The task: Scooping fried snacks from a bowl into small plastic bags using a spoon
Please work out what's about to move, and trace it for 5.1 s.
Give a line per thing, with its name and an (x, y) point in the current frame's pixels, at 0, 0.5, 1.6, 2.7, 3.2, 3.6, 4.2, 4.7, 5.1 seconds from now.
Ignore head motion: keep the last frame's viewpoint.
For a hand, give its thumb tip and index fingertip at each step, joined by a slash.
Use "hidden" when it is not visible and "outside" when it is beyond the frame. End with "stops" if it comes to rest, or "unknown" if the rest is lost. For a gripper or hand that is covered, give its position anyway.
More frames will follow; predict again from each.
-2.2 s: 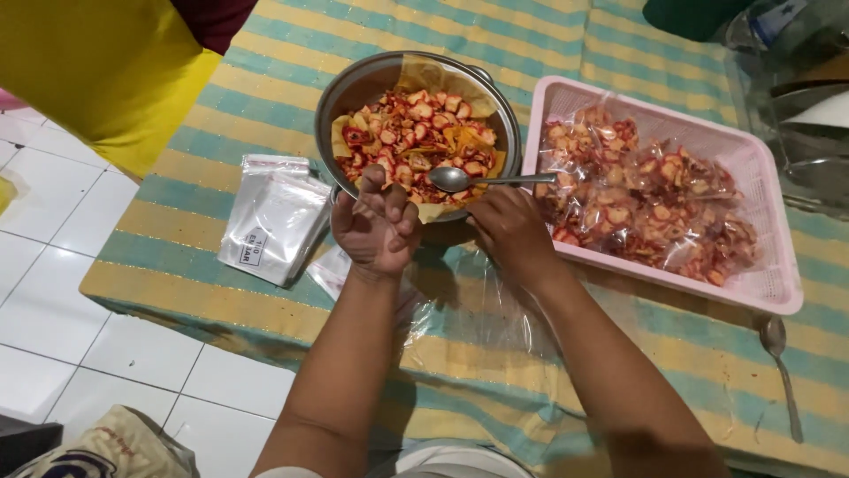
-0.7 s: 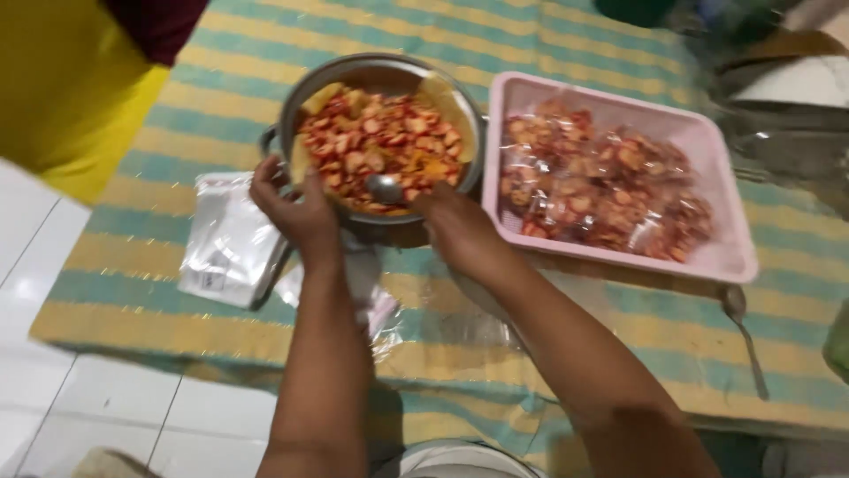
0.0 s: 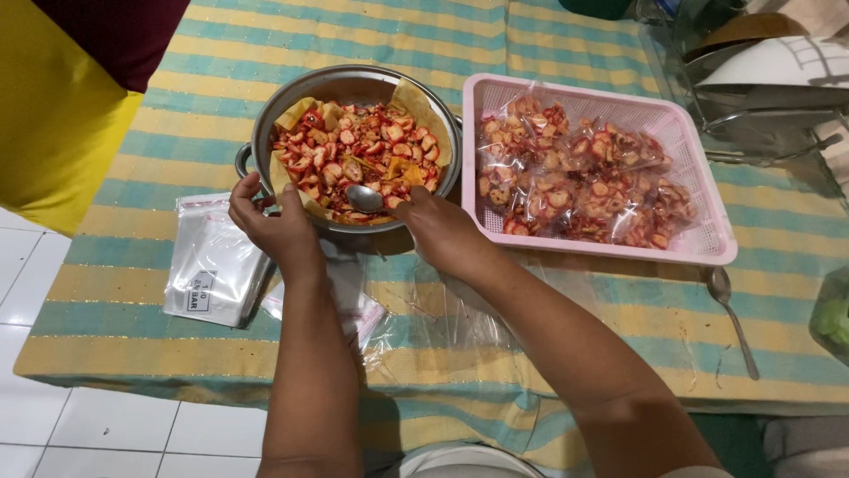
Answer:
metal spoon: (382, 203) (380, 209) (398, 214) stops
left hand: (290, 188)/(256, 179) (295, 191)/(262, 181) (304, 193)/(277, 181) stops

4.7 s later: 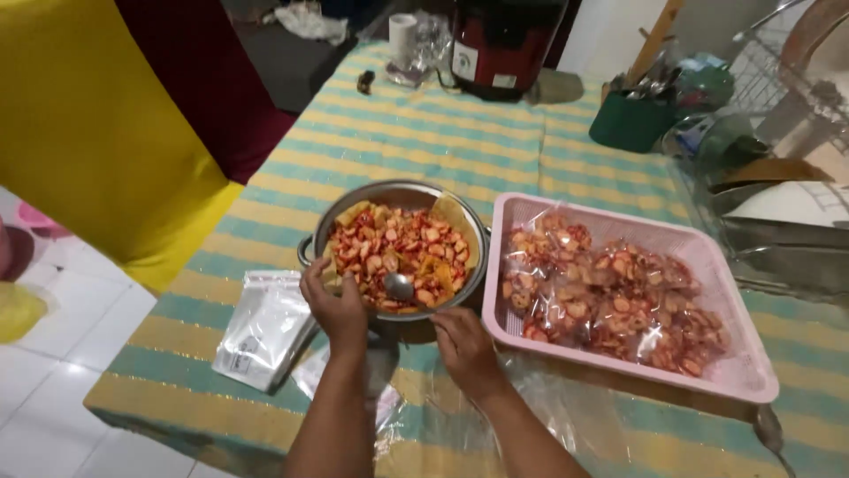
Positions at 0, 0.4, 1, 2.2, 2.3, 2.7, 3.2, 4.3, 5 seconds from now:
left hand: (345, 279)/(328, 262) (348, 274)/(330, 264) (348, 273)/(331, 262) (351, 274)/(337, 263) (350, 275)/(337, 265) (346, 275)/(321, 267) (327, 274)/(293, 252) (362, 385)/(352, 363) (446, 425)/(439, 388)
right hand: (440, 328)/(433, 316) (439, 323)/(432, 317) (441, 322)/(433, 316) (442, 321)/(433, 316) (440, 320)/(432, 314) (386, 411)/(385, 398) (383, 429)/(385, 411) (400, 368)/(392, 358) (635, 325)/(601, 307)

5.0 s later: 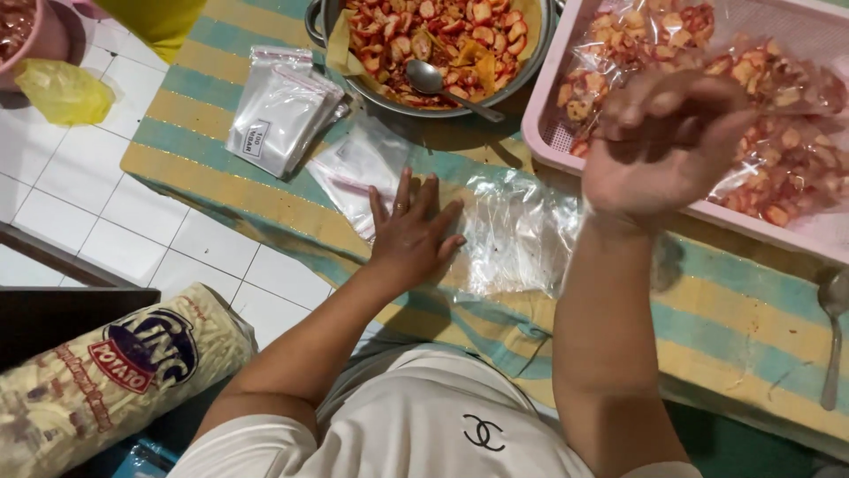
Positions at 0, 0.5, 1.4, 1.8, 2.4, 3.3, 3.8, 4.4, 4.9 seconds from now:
small clear plastic bag: hidden hidden (483, 242) (507, 251) (671, 269) (478, 220) (473, 172) (497, 148) (496, 140)
left hand: (461, 239)/(461, 203) (451, 229)/(456, 210) (454, 215)/(457, 216) (443, 220)/(445, 215) (454, 214)/(448, 214) (447, 184)/(449, 178) (432, 135)/(420, 100) (488, 111)/(490, 116) (469, 108)/(469, 114)

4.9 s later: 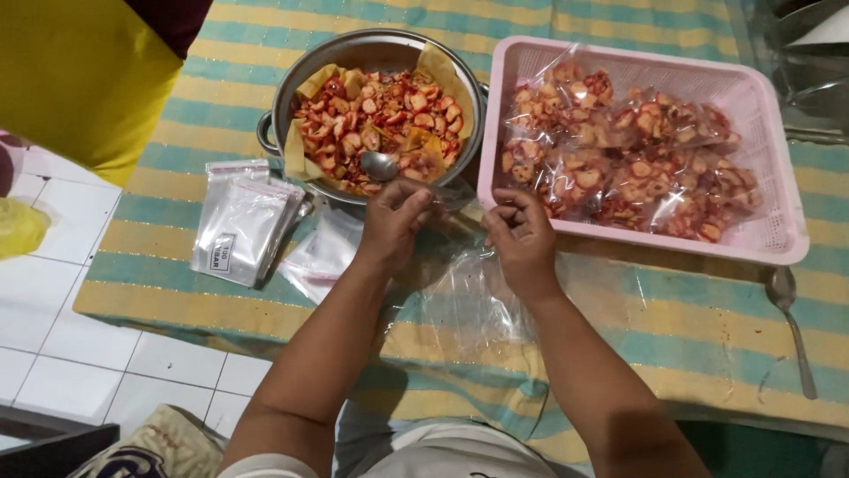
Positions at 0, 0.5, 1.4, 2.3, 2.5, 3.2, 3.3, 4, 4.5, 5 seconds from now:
small clear plastic bag: (456, 214) (453, 215) (463, 232) (474, 226) (492, 210) (437, 208) (439, 208) (445, 217) (450, 209) (449, 209)
left hand: (425, 189)/(426, 194) (421, 191)/(418, 201) (460, 235)/(449, 229) (437, 215)/(458, 210) (376, 189)/(443, 182) (406, 188)/(405, 189) (408, 191)/(407, 192) (422, 199)/(419, 206) (428, 210)/(423, 179) (407, 188)/(405, 189)
right hand: (490, 214)/(501, 192) (491, 215)/(508, 188) (475, 238)/(481, 211) (492, 220)/(489, 229) (532, 202)/(520, 187) (465, 251)/(458, 201) (468, 250)/(457, 206) (464, 251)/(463, 206) (476, 235)/(462, 216) (481, 224)/(473, 214)

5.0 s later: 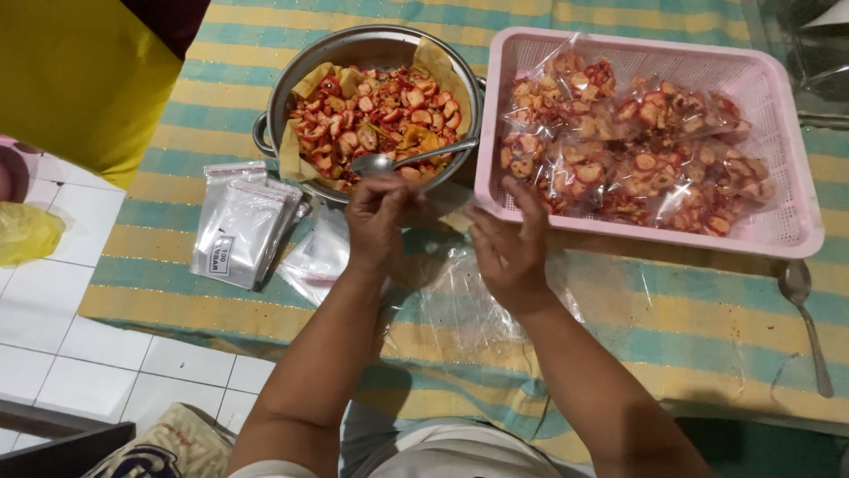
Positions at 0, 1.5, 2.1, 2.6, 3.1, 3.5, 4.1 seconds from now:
small clear plastic bag: (444, 207) (435, 199) (445, 219) (440, 208) (404, 196) (324, 184) (281, 173)
left hand: (402, 187)/(399, 188) (422, 212)/(412, 159) (410, 214)/(420, 158) (422, 206)/(425, 158) (383, 179)/(378, 152) (280, 172)/(273, 146) (239, 174)/(231, 153)
right hand: (477, 223)/(468, 212) (454, 263)/(470, 191) (446, 256)/(432, 208) (450, 252)/(422, 226) (446, 258)/(421, 236) (502, 237)/(503, 220) (448, 149)/(457, 150)

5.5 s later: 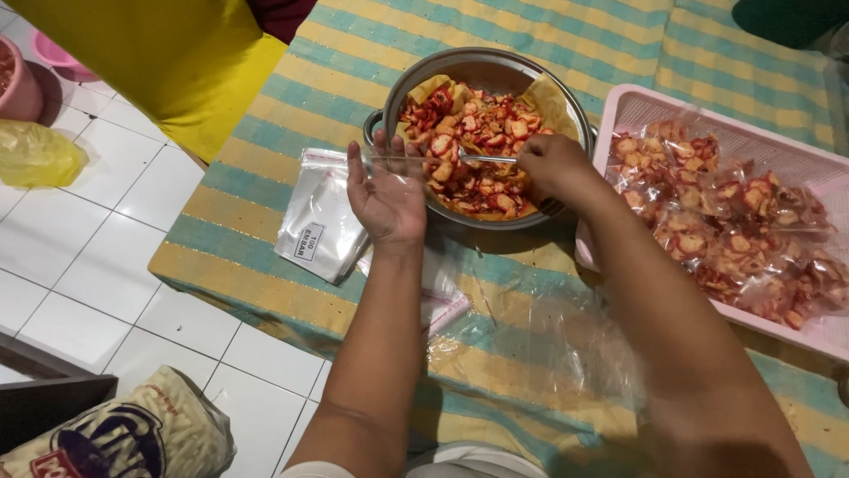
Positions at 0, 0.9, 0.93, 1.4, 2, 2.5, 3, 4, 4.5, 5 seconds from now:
metal spoon: (475, 158) (511, 167) (508, 167) (477, 131) (519, 173) (508, 199) (512, 184) (518, 144) (505, 112) (563, 138)
small clear plastic bag: (395, 175) (430, 165) (430, 164) (432, 153) (422, 147) (421, 148) (423, 148) (440, 151) (444, 141) (427, 132)
left hand: (355, 163)/(355, 148) (387, 152)/(380, 141) (388, 153)/(382, 141) (397, 153)/(392, 142) (379, 154)/(376, 146) (382, 154)/(377, 146) (381, 153)/(377, 145) (406, 154)/(397, 142) (411, 151)/(397, 123) (399, 151)/(375, 131)
right hand: (517, 160)/(518, 165) (566, 166)/(570, 174) (559, 167)/(567, 175) (548, 136)/(551, 134) (552, 193)/(564, 199) (538, 200)/(542, 208) (566, 189)/(564, 194) (579, 126)/(579, 143) (580, 115)/(575, 123) (628, 150)/(620, 166)

